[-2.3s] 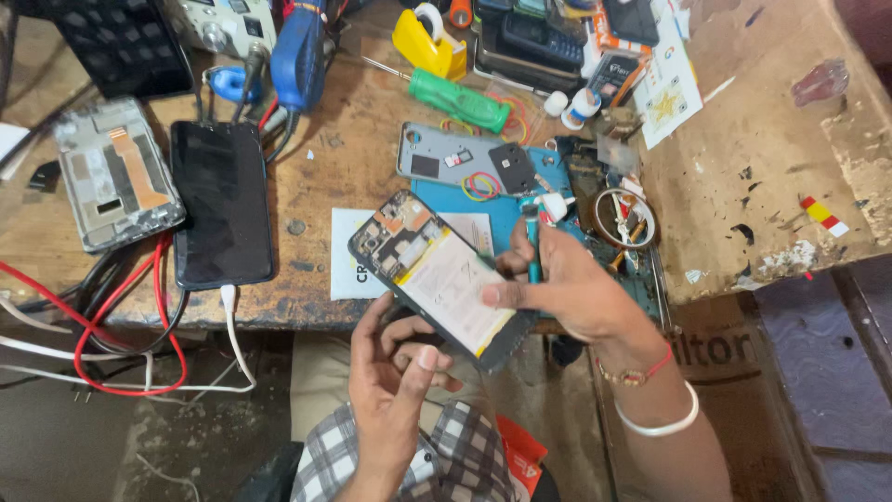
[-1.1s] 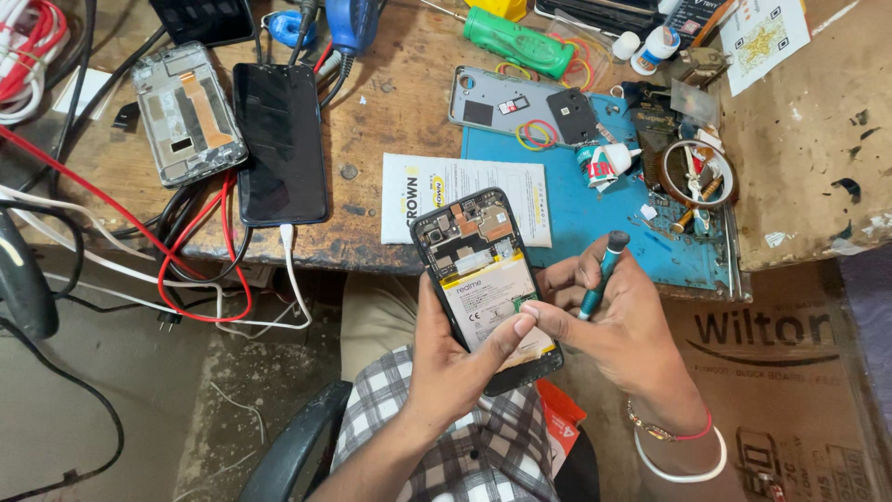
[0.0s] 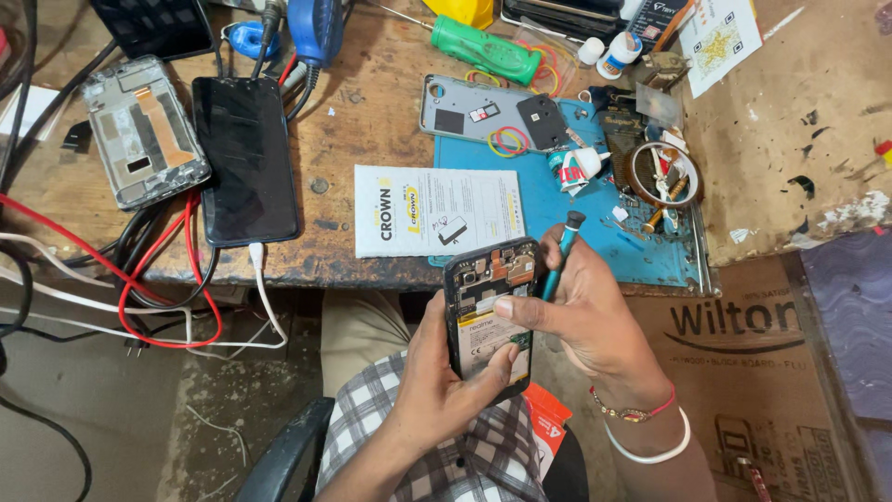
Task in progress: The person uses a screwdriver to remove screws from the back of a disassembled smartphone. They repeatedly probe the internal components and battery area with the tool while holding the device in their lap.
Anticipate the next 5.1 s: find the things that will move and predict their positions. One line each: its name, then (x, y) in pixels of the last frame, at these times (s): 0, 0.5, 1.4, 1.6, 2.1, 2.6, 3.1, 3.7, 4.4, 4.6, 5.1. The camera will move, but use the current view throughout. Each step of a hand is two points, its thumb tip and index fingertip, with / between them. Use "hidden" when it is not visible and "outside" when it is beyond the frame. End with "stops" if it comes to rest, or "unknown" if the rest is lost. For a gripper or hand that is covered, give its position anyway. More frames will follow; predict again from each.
opened smartphone with exposed battery: (492, 321) (490, 326) (483, 329) (475, 325) (450, 329) (430, 326) (445, 331) (458, 333) (474, 322) (485, 322) (486, 320)
teal precision screwdriver: (557, 262) (554, 263) (553, 275) (556, 279) (687, 201) (561, 73) (555, 62) (612, 52) (587, 248) (596, 261) (600, 271)
black plastic motherboard cover: (544, 121) (544, 121) (544, 121) (544, 121) (544, 121) (528, 107) (534, 88) (545, 59) (483, 262) (487, 273) (488, 280)
left hand: (511, 351)/(479, 285) (509, 360)/(476, 287) (500, 363)/(468, 295) (494, 357)/(466, 298) (475, 350)/(437, 291) (457, 348)/(419, 292) (470, 348)/(434, 295) (483, 350)/(444, 298) (490, 342)/(417, 256) (501, 349)/(422, 263) (504, 354)/(479, 294)
right hand: (508, 305)/(549, 262) (506, 310)/(540, 262) (501, 317)/(546, 271) (503, 316)/(547, 276) (622, 190)/(675, 197) (528, 124)/(584, 71) (552, 93)/(574, 52) (574, 59)/(617, 28) (531, 255)/(589, 234) (523, 268)/(584, 250) (521, 278)/(585, 267)

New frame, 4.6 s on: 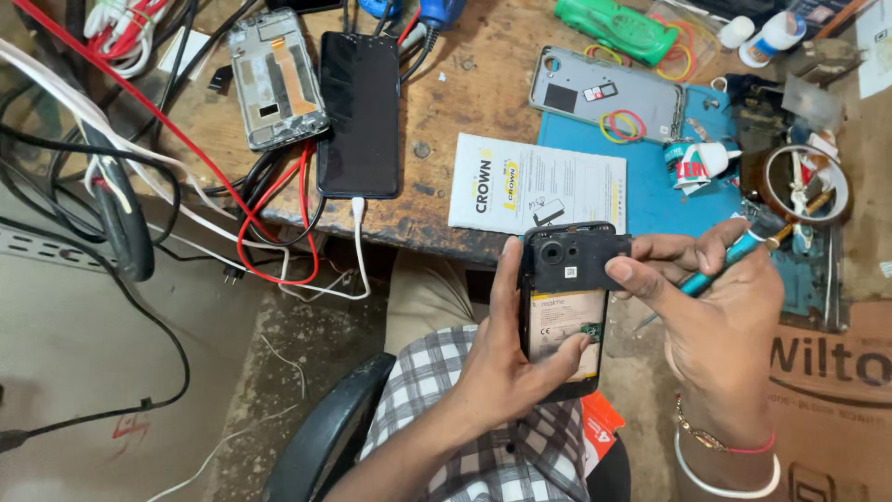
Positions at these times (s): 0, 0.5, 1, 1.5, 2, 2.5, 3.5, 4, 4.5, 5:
opened smartphone with exposed battery: (566, 312) (568, 310) (579, 340) (584, 353) (596, 358) (589, 361) (592, 396) (592, 395) (593, 395) (589, 387)
teal precision screwdriver: (714, 268) (716, 281) (720, 293) (734, 319) (728, 328) (707, 328) (696, 352) stops
black plastic motherboard cover: (578, 261) (578, 266) (594, 293) (604, 310) (615, 313) (608, 313) (613, 352) (616, 349) (618, 351) (623, 342)
left hand: (578, 343)/(508, 239) (581, 350)/(566, 282) (586, 384)/(576, 312) (592, 400)/(584, 328) (595, 407)/(595, 332) (589, 405)/(592, 328) (573, 367)/(576, 348) (571, 372)/(571, 357) (573, 375)/(574, 360) (580, 384)/(584, 362)
right hand: (620, 262)/(699, 253) (615, 273)/(698, 273) (628, 303)/(708, 286) (651, 331)/(720, 321) (643, 344)/(714, 323) (639, 358)/(700, 331) (623, 374)/(688, 353) (626, 371)/(691, 357) (628, 372)/(690, 358) (625, 367)/(689, 347)

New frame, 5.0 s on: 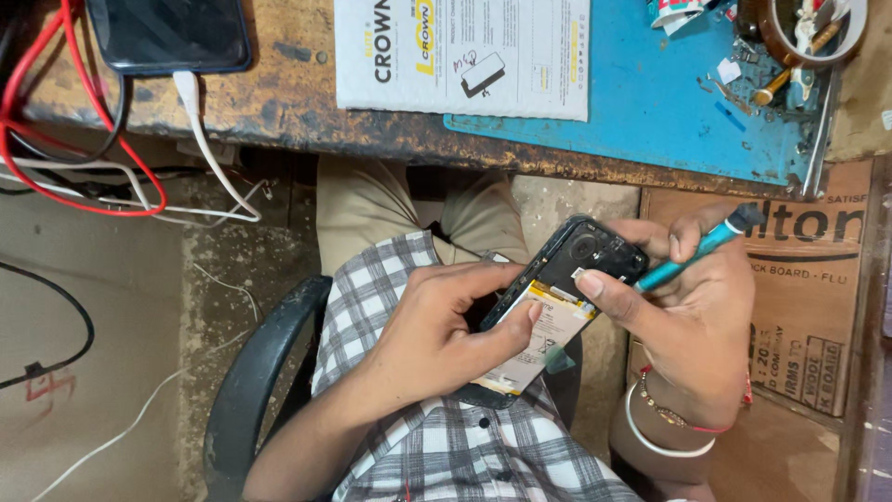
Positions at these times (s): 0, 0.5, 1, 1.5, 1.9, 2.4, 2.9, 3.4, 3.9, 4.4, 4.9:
opened smartphone with exposed battery: (548, 312) (552, 316) (530, 321) (522, 317) (525, 313) (529, 291) (513, 245) (513, 186) (515, 181) (509, 183) (503, 186)
teal precision screwdriver: (686, 258) (654, 259) (676, 263) (673, 313) (664, 307) (752, 218) (738, 39) (675, 125) (616, 124) (590, 145) (574, 126)
black plastic motherboard cover: (594, 259) (586, 277) (575, 266) (565, 258) (556, 249) (615, 159) (577, 3) stops
left hand: (538, 314)/(543, 283) (532, 337)/(540, 301) (527, 318)/(533, 291) (521, 304)/(529, 297) (521, 302)/(529, 278) (503, 283)/(517, 252) (476, 244)/(497, 200) (503, 199)/(492, 125) (503, 197)/(497, 124) (501, 195)/(491, 120) (500, 195)/(489, 115)
right hand: (593, 283)/(673, 255) (573, 305)/(641, 247) (562, 296)/(645, 252) (557, 290)/(650, 283) (542, 284)/(639, 266) (686, 138)/(687, 155) (745, 22)/(716, 51) (700, 121)/(703, 121) (591, 121)/(633, 107) (552, 151)/(623, 76) (540, 141)/(645, 76)

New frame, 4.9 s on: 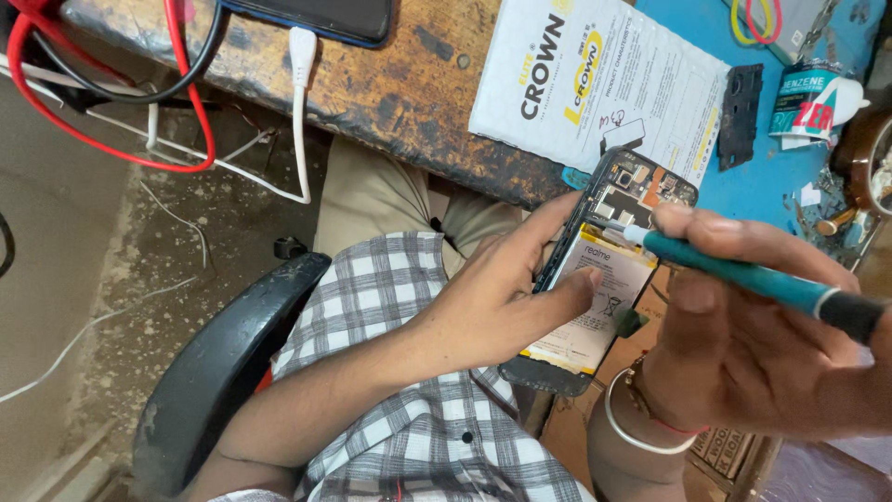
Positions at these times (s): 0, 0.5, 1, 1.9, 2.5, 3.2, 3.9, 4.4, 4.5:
teal precision screwdriver: (739, 275) (751, 254) (746, 248) (750, 246) (774, 225) (890, 219) outside (817, 202) (836, 206)
black plastic motherboard cover: (740, 116) (740, 116) (740, 116) (740, 116) (740, 116) (740, 116) (740, 116) (740, 116) (773, 129)
left hand: (597, 283)/(609, 191) (591, 283)/(604, 190) (591, 282)/(605, 189) (591, 280)/(603, 191) (593, 277)/(601, 191) (588, 280)/(599, 208) (583, 278)/(597, 205) (589, 288)/(608, 213) (587, 291)/(604, 217)
right hand: (670, 255)/(882, 295) (662, 243)/outside (651, 245)/outside (670, 243)/outside (692, 228)/(811, 240) (848, 236)/outside outside (714, 186)/(799, 199) (716, 182)/(810, 180)

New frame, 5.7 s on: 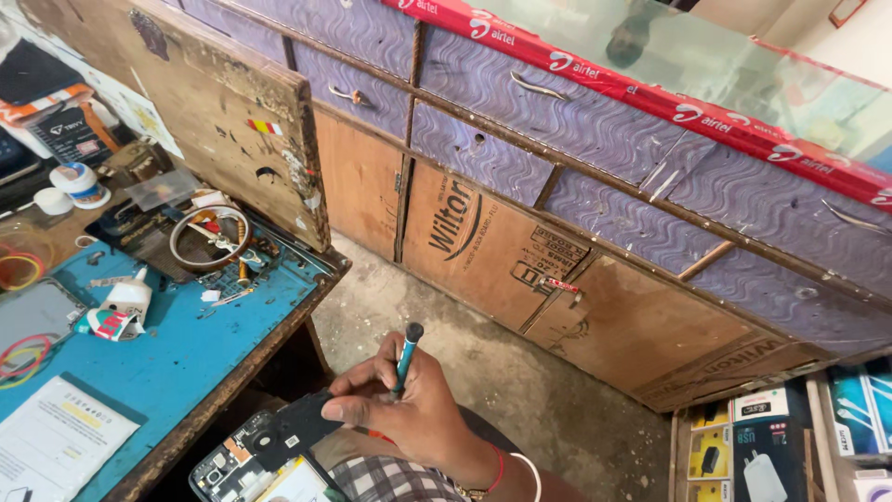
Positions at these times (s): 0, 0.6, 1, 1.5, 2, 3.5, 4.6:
opened smartphone with exposed battery: (279, 481) (315, 496) outside outside outside outside outside
teal precision screwdriver: (404, 365) (372, 371) (362, 378) (354, 358) (357, 363) (346, 387) (319, 388)
black plastic motherboard cover: (294, 431) (278, 450) (272, 465) (286, 465) (285, 474) (276, 474) (309, 478)
left hand: (261, 477)/(258, 457) outside/(273, 451) outside/(263, 469) outside/(275, 471) outside/(273, 477) (292, 497)/(309, 479) (326, 496)/(332, 473)
right hand: (337, 407)/(390, 379) (316, 418)/(354, 386) (310, 426)/(348, 392) (325, 424)/(350, 381) (323, 431)/(349, 384) (321, 454)/(335, 405) (300, 455)/(313, 402)

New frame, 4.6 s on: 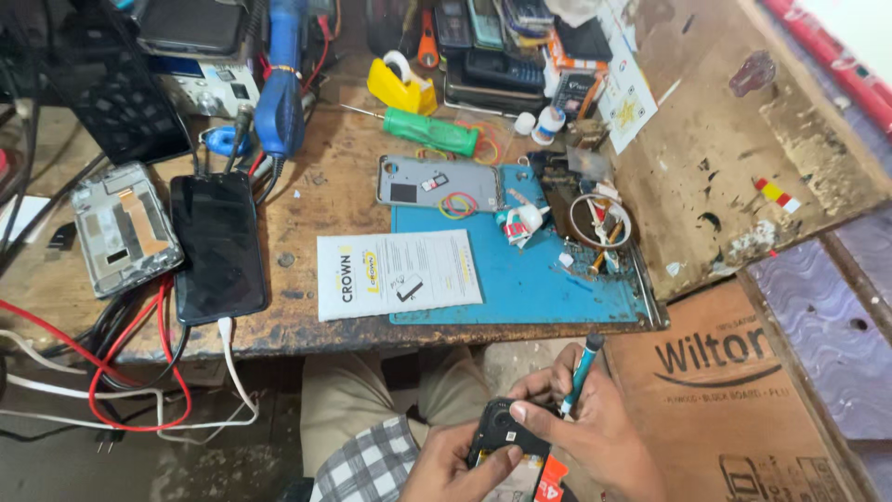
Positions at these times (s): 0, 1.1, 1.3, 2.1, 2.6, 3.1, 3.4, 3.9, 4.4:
opened smartphone with exposed battery: (505, 467) (505, 458) (510, 450) (495, 440) (457, 454) (444, 454) (437, 448) (442, 436) (449, 438)
teal precision screwdriver: (578, 381) (582, 376) (585, 375) (607, 349) (782, 382) (539, 284) (510, 293) (527, 377) (501, 383)
black plastic motherboard cover: (513, 430) (514, 425) (519, 423) (503, 407) (460, 401) (444, 396) (432, 385) (433, 373) (441, 375)
left hand: (511, 454)/(517, 443) (495, 456)/(503, 458) (497, 454)/(504, 464) (484, 434)/(503, 426) (448, 425)/(465, 420) (434, 416)/(453, 414) (425, 412)/(448, 412) (429, 400)/(451, 406) (440, 404)/(459, 418)
right hand: (524, 410)/(562, 385) (528, 398)/(568, 379) (528, 399)/(567, 378) (569, 353)/(588, 350) (872, 391)/(811, 389) (518, 289)/(536, 277) (526, 303)/(522, 286) (450, 368)/(500, 373) (437, 364)/(486, 380)

